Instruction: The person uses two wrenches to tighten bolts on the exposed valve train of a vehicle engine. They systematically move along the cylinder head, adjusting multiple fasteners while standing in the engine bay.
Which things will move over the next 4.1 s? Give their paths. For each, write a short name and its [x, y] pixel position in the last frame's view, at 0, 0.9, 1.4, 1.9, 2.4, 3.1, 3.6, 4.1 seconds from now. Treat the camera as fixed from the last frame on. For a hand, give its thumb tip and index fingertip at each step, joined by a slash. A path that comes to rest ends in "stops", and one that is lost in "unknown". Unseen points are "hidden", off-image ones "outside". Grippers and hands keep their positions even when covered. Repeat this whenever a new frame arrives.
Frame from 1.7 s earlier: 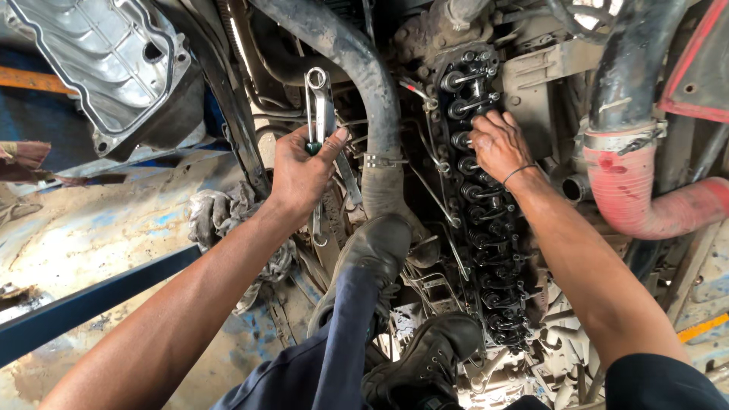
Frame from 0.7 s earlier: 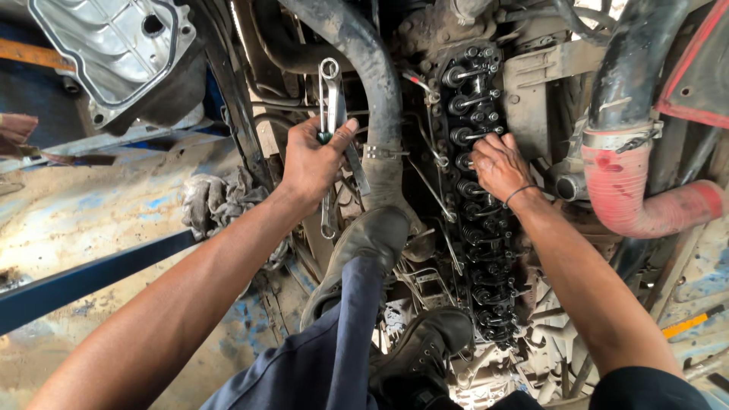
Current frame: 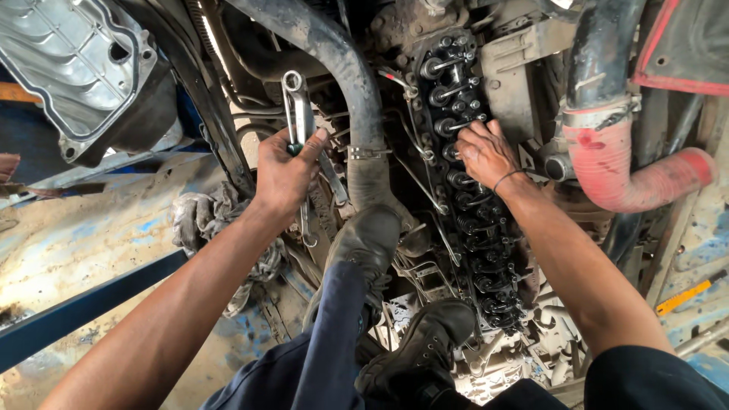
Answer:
silver ring wrench: [302, 155] [311, 160] [316, 165] [330, 161] [402, 173] [514, 193] outside [663, 264]
green-handled screwdriver: [293, 143] [296, 155] [303, 157] [343, 146] [540, 174] outside outside outside
metal feeler gauge: [333, 179] [337, 182] [341, 186] [357, 182] [433, 186] hidden hidden hidden
left hand: [324, 136]/[322, 145] [332, 141]/[329, 147] [338, 142]/[338, 153] [355, 140]/[353, 149] [432, 159]/[422, 171] [549, 213]/[520, 175] [478, 137]/[470, 143] [404, 128]/[388, 137]
right hand: [461, 155]/[463, 156] [465, 184]/[464, 185] [464, 184]/[464, 185] [463, 185]/[462, 185] [414, 195]/[414, 161] [489, 208]/[496, 189] [709, 239]/outside [654, 274]/[669, 275]

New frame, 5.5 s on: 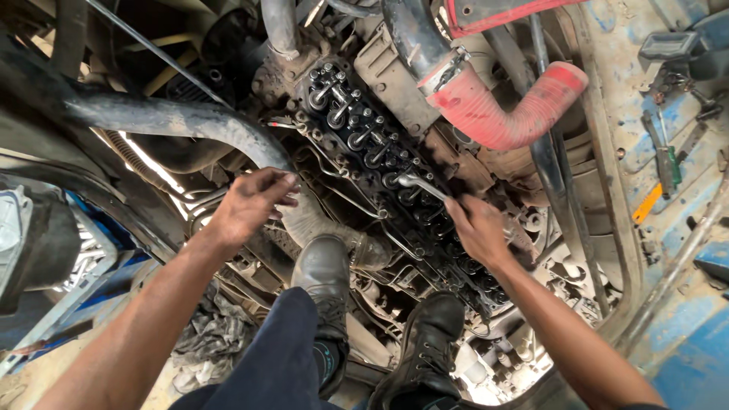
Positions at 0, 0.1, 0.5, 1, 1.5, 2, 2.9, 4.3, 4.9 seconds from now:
silver ring wrench: [442, 197] [433, 180] [426, 143] [410, 141] [401, 148] [409, 143] [410, 145] [415, 166] [417, 167]
left hand: [289, 178]/[294, 184] [289, 180]/[296, 186] [273, 181]/[278, 181] [310, 197]/[307, 195] [331, 199]/[324, 192] [313, 201]/[310, 193] [311, 200]/[309, 191] [315, 202]/[315, 193] [315, 200]/[315, 194]
right hand: [451, 203]/[462, 218] [442, 178]/[446, 196] [431, 145]/[440, 153] [413, 141]/[424, 150] [406, 152]/[416, 165] [415, 143]/[425, 151] [417, 148]/[433, 154] [419, 182]/[427, 172] [421, 183]/[430, 173]

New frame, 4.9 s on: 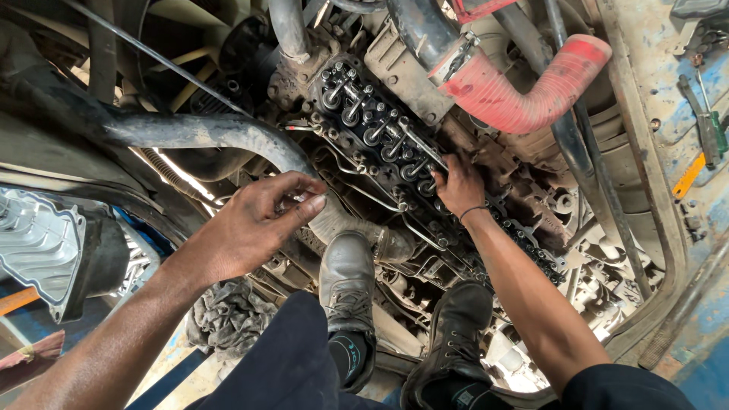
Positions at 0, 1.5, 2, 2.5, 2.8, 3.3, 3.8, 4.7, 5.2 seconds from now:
silver ring wrench: [432, 155] [442, 152] [446, 141] [435, 131] [446, 144] [442, 171] [438, 171] [514, 194] [660, 137]
left hand: [318, 202]/[322, 194] [323, 197]/[329, 188] [372, 154]/[365, 152] [392, 146]/[386, 145] [399, 155]/[388, 148] [392, 151]/[384, 150] [392, 153]/[382, 150] [391, 153]/[383, 151] [357, 150]/[351, 139]
right hand: [437, 171]/[446, 160] [419, 166]/[431, 173] [428, 159]/[440, 160] [436, 144]/[446, 145] [441, 160]/[449, 162] [440, 190]/[452, 189] [439, 192]/[451, 190] [525, 202]/[525, 207] [679, 131]/[693, 130]

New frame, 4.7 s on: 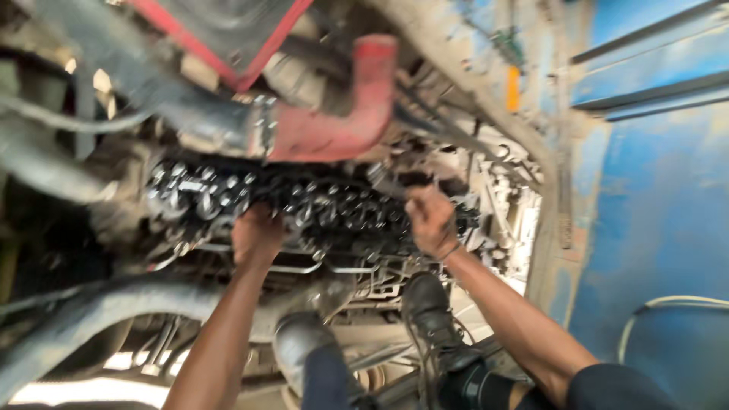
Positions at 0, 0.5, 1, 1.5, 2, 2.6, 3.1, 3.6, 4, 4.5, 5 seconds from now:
silver ring wrench: [401, 194] [473, 79] [517, 80] stops
metal feeler gauge: [476, 53] [476, 53] [394, 176] [312, 299] [305, 251] [294, 237] stops
left hand: [280, 213]/[273, 215] [243, 244]/[231, 235] [219, 248]/[203, 237] [301, 269]/[311, 273] [278, 258]/[281, 260] [271, 279]/[272, 278] [272, 279]/[272, 278] [274, 279]/[274, 280] [271, 279]/[273, 279] [274, 276]/[275, 278] [271, 249]/[270, 250]
right hand: [413, 195]/[416, 198] [483, 67]/[492, 62] [469, 101]/[475, 89] [342, 305]/[335, 289] [330, 252]/[326, 241] [334, 240]/[323, 233] [333, 238]/[321, 232] [312, 236]/[311, 230] [331, 240]/[323, 233] [331, 240]/[322, 234] [316, 238]/[313, 231]

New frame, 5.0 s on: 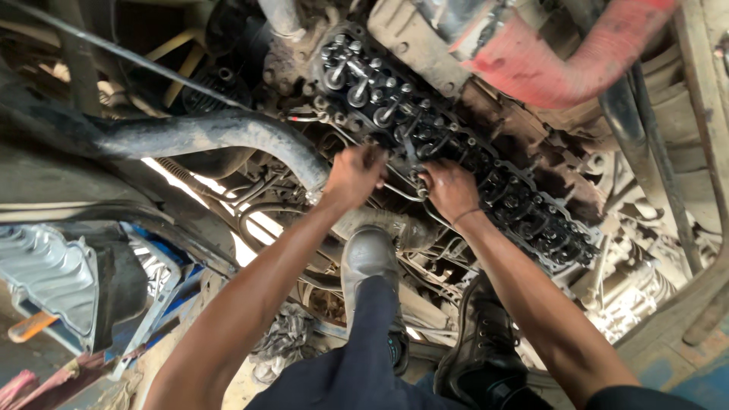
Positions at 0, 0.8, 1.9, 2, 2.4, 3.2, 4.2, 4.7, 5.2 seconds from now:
left hand: [386, 160]/[382, 162] [408, 133]/[392, 129] [421, 99]/[411, 101] [415, 101]/[406, 99] [414, 108]/[403, 82] [416, 101]/[408, 97] [414, 171]/[407, 164] [418, 179]/[413, 164] [418, 178]/[414, 164]

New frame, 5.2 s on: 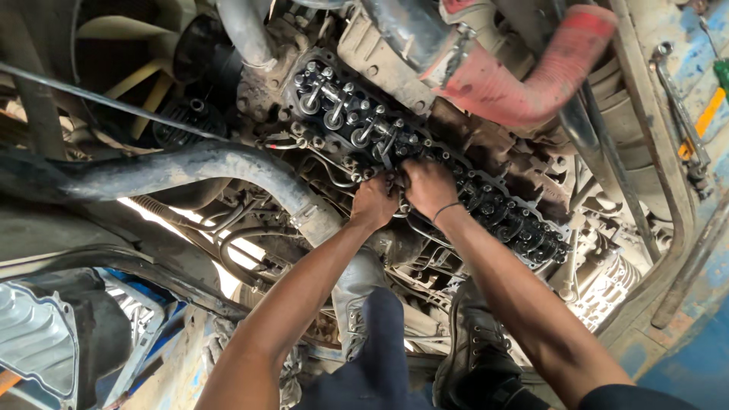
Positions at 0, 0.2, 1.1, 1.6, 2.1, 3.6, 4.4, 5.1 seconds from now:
silver ring wrench: [680, 109] [680, 109] [680, 109] [680, 109] [680, 109] [456, 123] [442, 139] [441, 140]
metal feeler gauge: [390, 166] [385, 172] hidden hidden hidden [417, 184] stops
left hand: [395, 187]/[391, 175] [399, 187]/[393, 176] [371, 209]/[365, 196] [357, 208]/[352, 196] [343, 218]/[340, 205] [348, 208]/[346, 196] [354, 210]/[352, 197] [357, 198]/[353, 184]
right hand: [408, 178]/[405, 168] [396, 159]/[394, 153] [389, 148]/[386, 150] [391, 151]/[390, 150] [439, 177]/[435, 168] [458, 125]/[464, 134] [460, 147]/[474, 160] [450, 147]/[462, 145]

